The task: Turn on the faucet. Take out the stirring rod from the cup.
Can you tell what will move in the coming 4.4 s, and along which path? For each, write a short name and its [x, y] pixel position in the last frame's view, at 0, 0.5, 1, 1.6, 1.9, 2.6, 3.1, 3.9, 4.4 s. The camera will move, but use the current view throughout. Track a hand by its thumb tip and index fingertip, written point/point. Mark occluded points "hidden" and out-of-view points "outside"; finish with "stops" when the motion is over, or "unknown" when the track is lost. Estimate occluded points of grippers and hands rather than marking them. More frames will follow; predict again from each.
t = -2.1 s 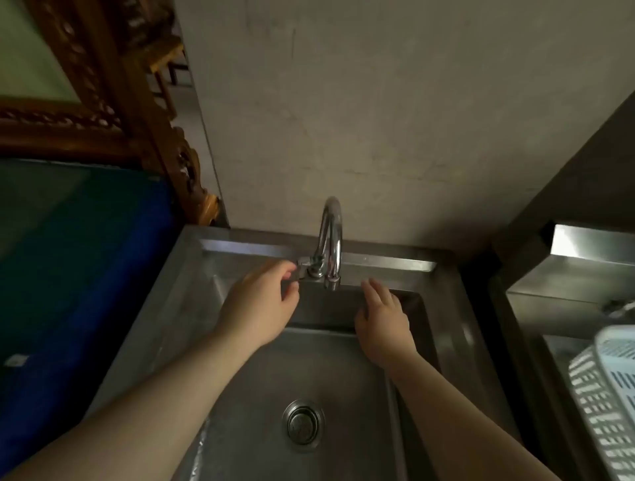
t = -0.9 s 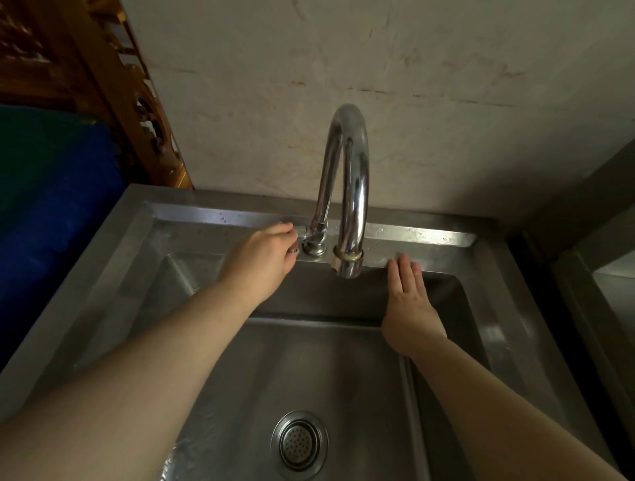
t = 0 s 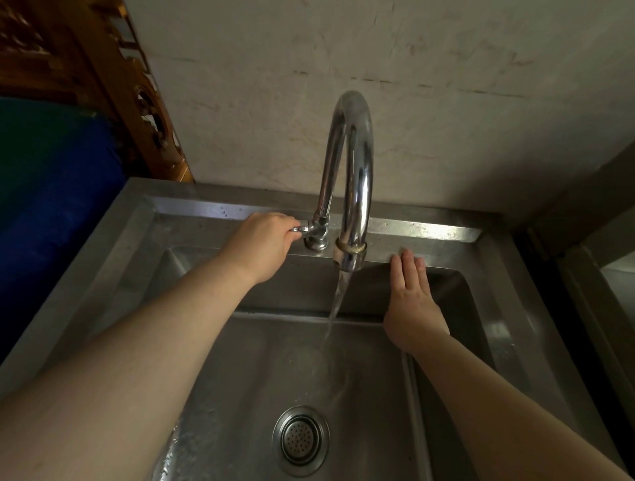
left hand: [295, 228]/[295, 240] [294, 253]/[283, 209] [160, 336]/[156, 276] unknown
right hand: [400, 307]/[401, 249] [400, 311]/[399, 252] [351, 413]/[353, 375] unknown

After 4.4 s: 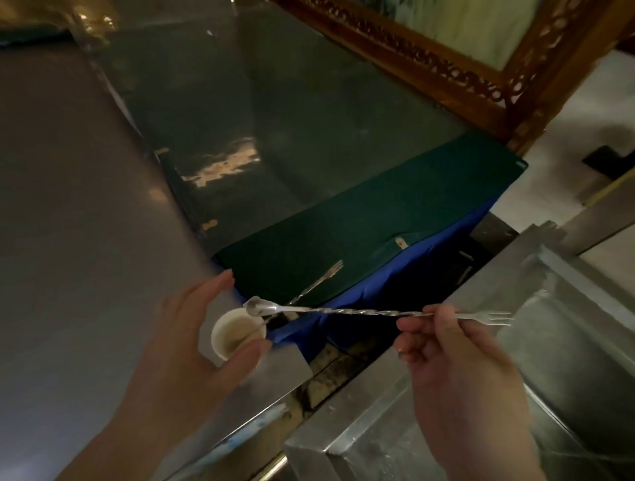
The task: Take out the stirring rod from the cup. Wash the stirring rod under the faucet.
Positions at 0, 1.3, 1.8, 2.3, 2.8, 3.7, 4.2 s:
twisted metal stirring rod: [379, 313] outside outside outside outside outside outside
left hand: [272, 353]/[241, 278] outside outside outside outside outside [634, 437]/outside
right hand: [440, 309]/[422, 313] outside outside outside outside outside outside

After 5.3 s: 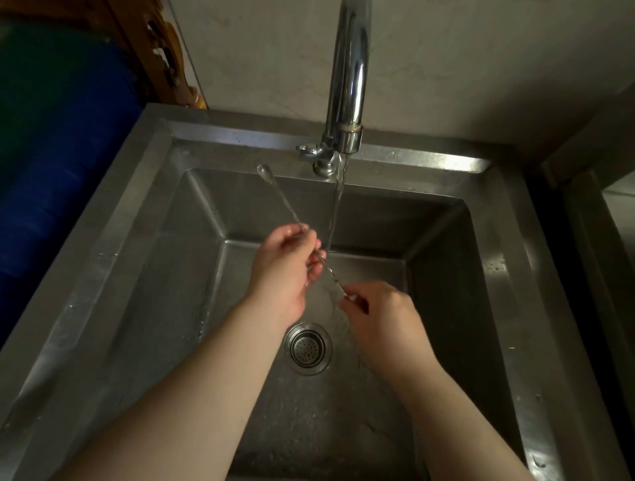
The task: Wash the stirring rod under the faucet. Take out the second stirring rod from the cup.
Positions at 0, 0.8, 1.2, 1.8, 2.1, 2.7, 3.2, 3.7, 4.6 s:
twisted metal stirring rod: [320, 258] [347, 315] [349, 329] [350, 333] [349, 328] stops
left hand: [313, 232]/[308, 228] [335, 229]/[341, 226] [293, 278]/[296, 267] [278, 279]/[279, 265] [242, 283]/[239, 261] unknown
right hand: [341, 300]/[340, 298] [346, 361]/[346, 374] [353, 363]/[351, 362] [353, 365]/[350, 365] [311, 351]/[314, 351] outside outside outside outside

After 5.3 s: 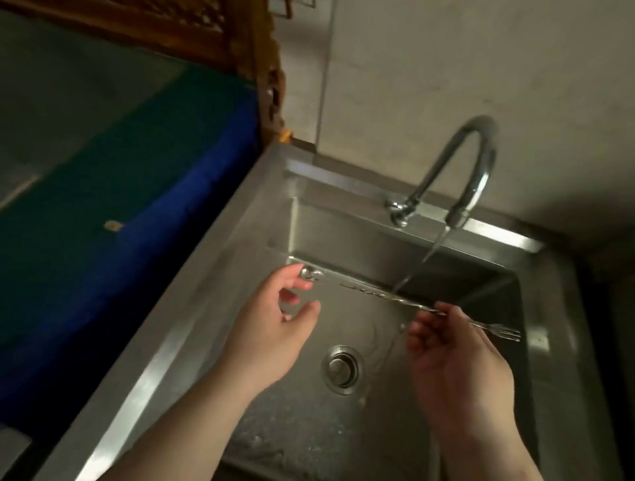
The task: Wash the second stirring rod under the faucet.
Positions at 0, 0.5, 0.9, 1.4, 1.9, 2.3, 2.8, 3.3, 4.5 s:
twisted metal stirring rod: [409, 303] [449, 318] [420, 320] [418, 285] [415, 294] [404, 307] [404, 296] [389, 279] [391, 292]
left hand: [315, 305]/[309, 269] [418, 279]/[405, 254] [421, 259]/[436, 255] [445, 245]/[466, 241] [430, 245]/[446, 251] [407, 247]/[427, 259] [411, 256]/[423, 264] [370, 231]/[385, 231] [396, 293]/[401, 288]
right hand: [443, 308]/[433, 303] [469, 341]/[467, 335] [417, 344]/[415, 344] [417, 275]/[400, 279] [418, 257]/[400, 258] [402, 267]/[390, 281] [406, 267]/[391, 270] [397, 283]/[391, 301] [412, 250]/[401, 247]

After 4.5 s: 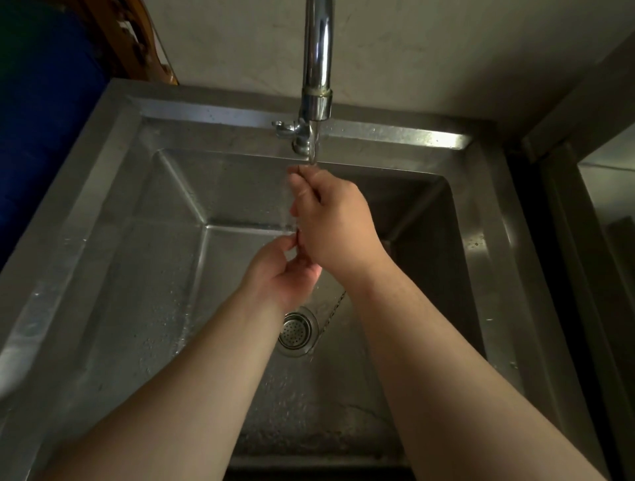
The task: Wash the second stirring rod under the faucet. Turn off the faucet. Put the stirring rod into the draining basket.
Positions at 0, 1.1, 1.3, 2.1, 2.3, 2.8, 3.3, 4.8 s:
twisted metal stirring rod: [339, 301] [339, 301] [339, 301] [339, 301] [339, 301] [339, 301] [333, 308] [408, 243]
twisted metal stirring rod: [299, 236] [331, 310] [331, 313] [333, 310] [333, 310] [333, 310] [332, 308] [496, 251]
left hand: [309, 236]/[310, 228] [285, 180]/[265, 126] [285, 162]/[271, 105] [280, 175]/[281, 119] [279, 183]/[283, 128] [289, 215]/[279, 166] [320, 333]/[316, 335] [370, 317]/[371, 328]
right hand: [295, 175]/[285, 176] [332, 334]/[327, 341] [333, 343]/[330, 343] [340, 355]/[353, 329] [339, 355]/[352, 329] [341, 355]/[352, 331] [340, 330]/[343, 332] [459, 342]/[468, 358]

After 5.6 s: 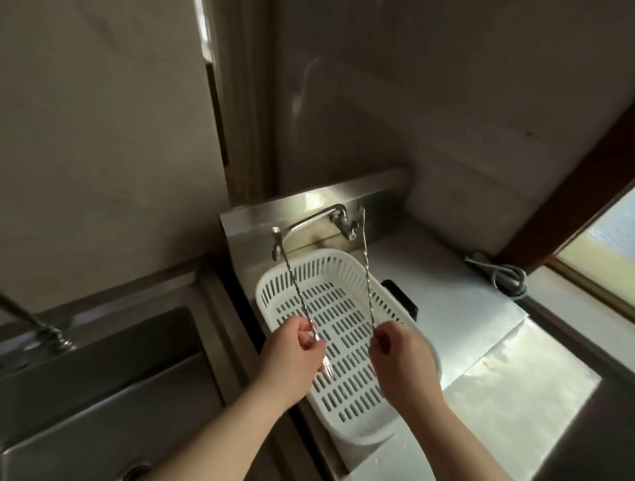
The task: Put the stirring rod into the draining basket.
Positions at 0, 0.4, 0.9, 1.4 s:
twisted metal stirring rod: [303, 303] [317, 321] [323, 338] [323, 341]
twisted metal stirring rod: [369, 288] [348, 307] [348, 330] [351, 332]
left hand: [321, 341]/[319, 335] [339, 347]/[339, 344] [344, 369]/[339, 368] [345, 357]/[338, 355]
right hand: [378, 336]/[370, 347] [371, 344]/[363, 344] [378, 359]/[367, 360] [377, 360]/[369, 364]

